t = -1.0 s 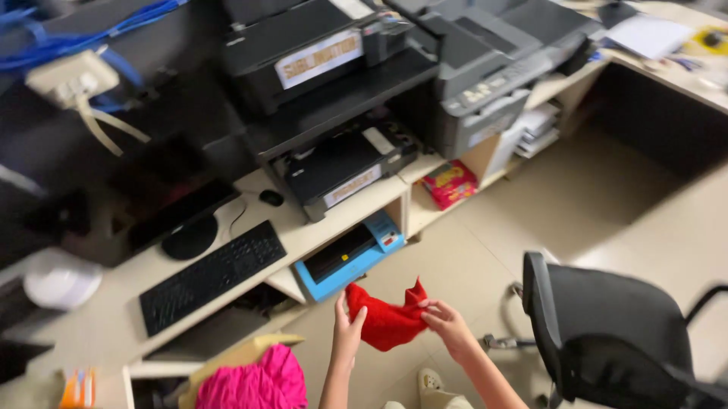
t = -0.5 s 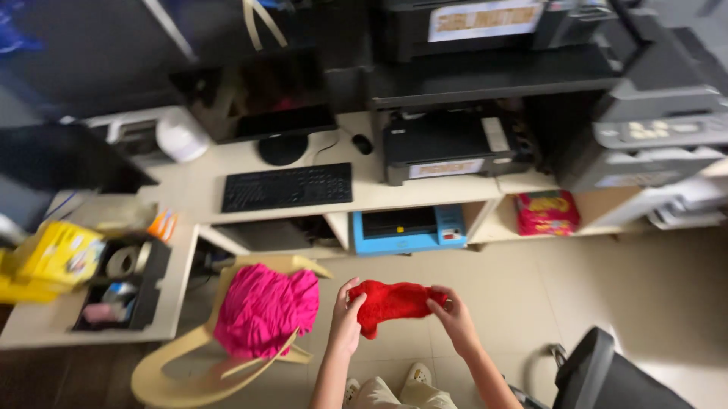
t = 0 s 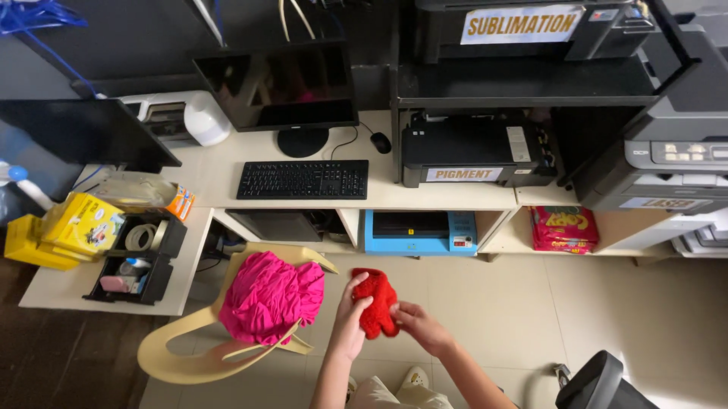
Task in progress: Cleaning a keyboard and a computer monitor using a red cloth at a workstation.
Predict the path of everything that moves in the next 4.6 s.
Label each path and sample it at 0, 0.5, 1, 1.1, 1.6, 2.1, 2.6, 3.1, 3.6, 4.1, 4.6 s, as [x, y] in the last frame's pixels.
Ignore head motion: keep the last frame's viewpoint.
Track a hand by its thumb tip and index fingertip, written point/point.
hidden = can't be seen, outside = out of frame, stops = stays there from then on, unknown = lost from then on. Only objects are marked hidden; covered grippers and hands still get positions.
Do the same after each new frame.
red cloth: [375, 303] [343, 314] [265, 316] [235, 311] [167, 244] [157, 181] [133, 139] [131, 130] [161, 149] [149, 152] [149, 152]
left hand: [369, 298]/[367, 275] [315, 300]/[303, 280] [246, 301]/[245, 292] [220, 300]/[219, 291] [169, 265]/[161, 256] [172, 203]/[176, 206] [174, 161]/[158, 157] [148, 151]/[147, 145] [180, 175]/[176, 170] [155, 220]/[153, 218] [119, 318]/[122, 313]
right hand: [395, 309]/[386, 309] [372, 304]/[365, 295] [304, 298]/[301, 291] [286, 282]/[283, 275] [224, 225]/[224, 216] [196, 185]/[191, 176] [183, 162]/[166, 152] [180, 139]/[169, 132] [208, 163]/[203, 160] [188, 198]/[176, 182] [127, 300]/[110, 287]

